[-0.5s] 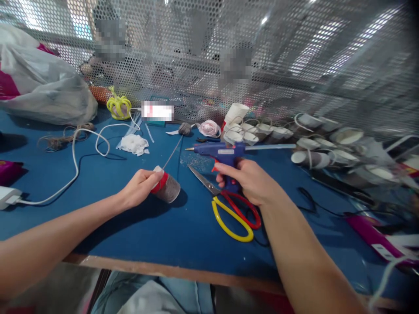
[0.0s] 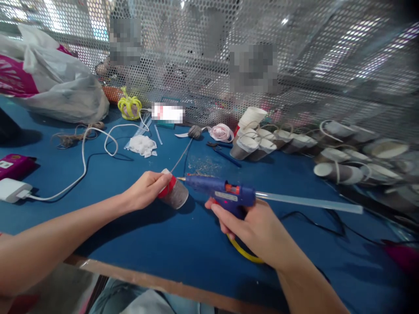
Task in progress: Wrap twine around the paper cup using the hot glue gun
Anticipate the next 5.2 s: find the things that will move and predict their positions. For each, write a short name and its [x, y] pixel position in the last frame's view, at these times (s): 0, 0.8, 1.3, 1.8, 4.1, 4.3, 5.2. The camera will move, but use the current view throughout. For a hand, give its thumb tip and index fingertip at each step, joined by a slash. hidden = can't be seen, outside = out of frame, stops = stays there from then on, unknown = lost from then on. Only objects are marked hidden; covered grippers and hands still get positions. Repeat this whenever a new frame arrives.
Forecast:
blue hot glue gun: [224, 193] [214, 206] [212, 207] [209, 208] [217, 202] [219, 193] [220, 194]
left hand: [172, 174]/[170, 193] [172, 174]/[168, 194] [172, 172]/[167, 193] [171, 172]/[165, 192] [170, 175]/[171, 192] [171, 177]/[163, 196] [171, 178]/[159, 195]
right hand: [211, 204]/[211, 209] [209, 212]/[206, 212] [207, 215]/[205, 211] [205, 215]/[205, 214] [209, 204]/[208, 209] [212, 197]/[209, 205] [208, 202]/[219, 220]

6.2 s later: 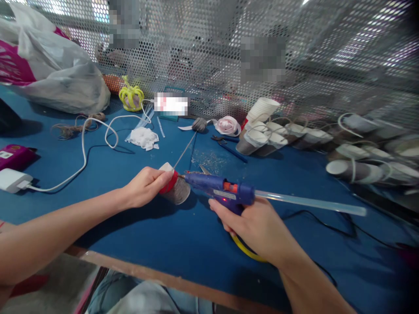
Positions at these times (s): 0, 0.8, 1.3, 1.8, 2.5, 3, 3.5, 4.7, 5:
twine-wrapped paper cup with red band: [175, 186] [175, 186] [175, 185] [174, 185] [172, 182] [172, 183] [173, 185] [180, 200] [183, 202]
blue hot glue gun: [224, 189] [227, 191] [224, 192] [218, 199] [210, 209] [249, 163] hidden hidden [237, 171]
left hand: [172, 173]/[161, 190] [172, 172]/[162, 190] [171, 171]/[162, 190] [171, 170]/[174, 186] [171, 167]/[167, 188] [169, 167]/[171, 184] [171, 169]/[169, 188] [180, 180]/[178, 195] [180, 185]/[175, 200]
right hand: [211, 202]/[231, 228] [212, 202]/[231, 229] [214, 203]/[218, 215] unknown

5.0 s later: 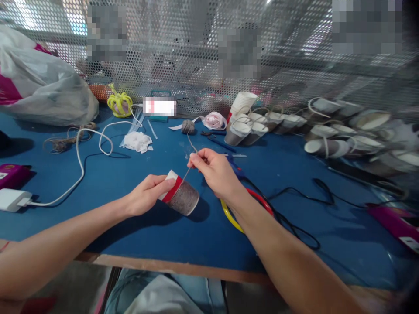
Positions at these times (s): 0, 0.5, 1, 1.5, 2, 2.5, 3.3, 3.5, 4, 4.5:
twine-wrapped paper cup with red band: [181, 194] [183, 196] [183, 195] [183, 195] [182, 184] [182, 191] [177, 196] [179, 194] [177, 189] [176, 188]
blue hot glue gun: [234, 166] [234, 166] [234, 166] [234, 166] [234, 166] [234, 166] [234, 166] [234, 166] [223, 160] [239, 144]
left hand: [177, 180]/[175, 195] [174, 185]/[163, 202] [172, 186]/[160, 202] [173, 186]/[159, 201] [171, 183]/[169, 195] [179, 196]/[181, 192] [179, 177]/[175, 194] [177, 177]/[174, 195] [173, 177]/[171, 194] [171, 176]/[164, 193]
right hand: [190, 155]/[191, 164] [183, 162]/[185, 172] [180, 167]/[183, 177] [177, 170]/[182, 179] [184, 181]/[176, 175] [181, 180]/[174, 174] [180, 186]/[185, 184] [200, 165]/[200, 169] [226, 167]/[227, 169] [228, 159]/[227, 160]

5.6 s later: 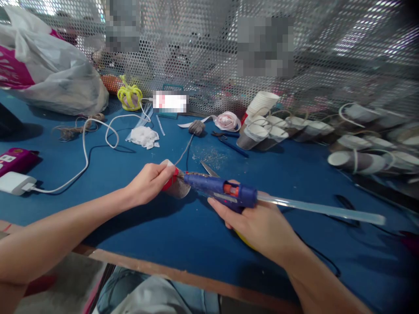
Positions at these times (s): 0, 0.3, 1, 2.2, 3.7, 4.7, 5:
left hand: [174, 166]/[175, 183] [173, 167]/[178, 180] [174, 166]/[175, 180] [174, 167]/[176, 180] [175, 167]/[177, 181] [173, 168]/[165, 185] [173, 169]/[166, 186]
right hand: [212, 197]/[213, 202] [211, 202]/[219, 208] [210, 203]/[220, 208] [211, 201]/[223, 208] [214, 197]/[219, 206] [214, 192]/[226, 215] [214, 196]/[228, 216]

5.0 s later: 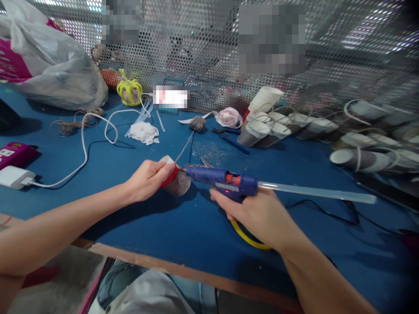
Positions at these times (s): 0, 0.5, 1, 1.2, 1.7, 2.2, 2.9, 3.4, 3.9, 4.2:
left hand: [172, 164]/[165, 181] [172, 165]/[169, 181] [172, 164]/[172, 179] [172, 164]/[173, 178] [173, 164]/[172, 179] [172, 163]/[171, 179] [172, 164]/[168, 181] [172, 166]/[159, 182] stops
right hand: [213, 191]/[227, 211] [215, 190]/[223, 208] [216, 191]/[218, 204] [216, 192]/[214, 201] [218, 192]/[214, 200] [216, 192]/[218, 201] [215, 194]/[223, 208] [213, 186]/[218, 199] [214, 186]/[227, 206] [214, 187]/[225, 206]

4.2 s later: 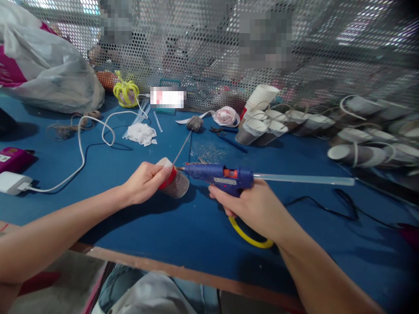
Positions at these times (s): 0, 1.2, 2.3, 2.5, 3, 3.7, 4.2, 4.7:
twine-wrapped paper cup with red band: [174, 180] [174, 179] [173, 180] [173, 180] [174, 182] [177, 187] [181, 195] [183, 199]
blue hot glue gun: [225, 177] [225, 184] [223, 174] [232, 162] [236, 155] [248, 161] stops
left hand: [170, 167]/[156, 183] [170, 166]/[162, 184] [170, 167]/[156, 183] [170, 167]/[158, 183] [169, 169]/[157, 187] [174, 169]/[166, 188] [178, 175]/[167, 195] [174, 181]/[159, 200]
right hand: [212, 187]/[224, 206] [215, 192]/[220, 205] [210, 185]/[218, 196] [220, 175]/[226, 179] [231, 156]/[242, 166] [188, 148]/[188, 155] [194, 155]/[193, 165] [188, 163]/[188, 175]

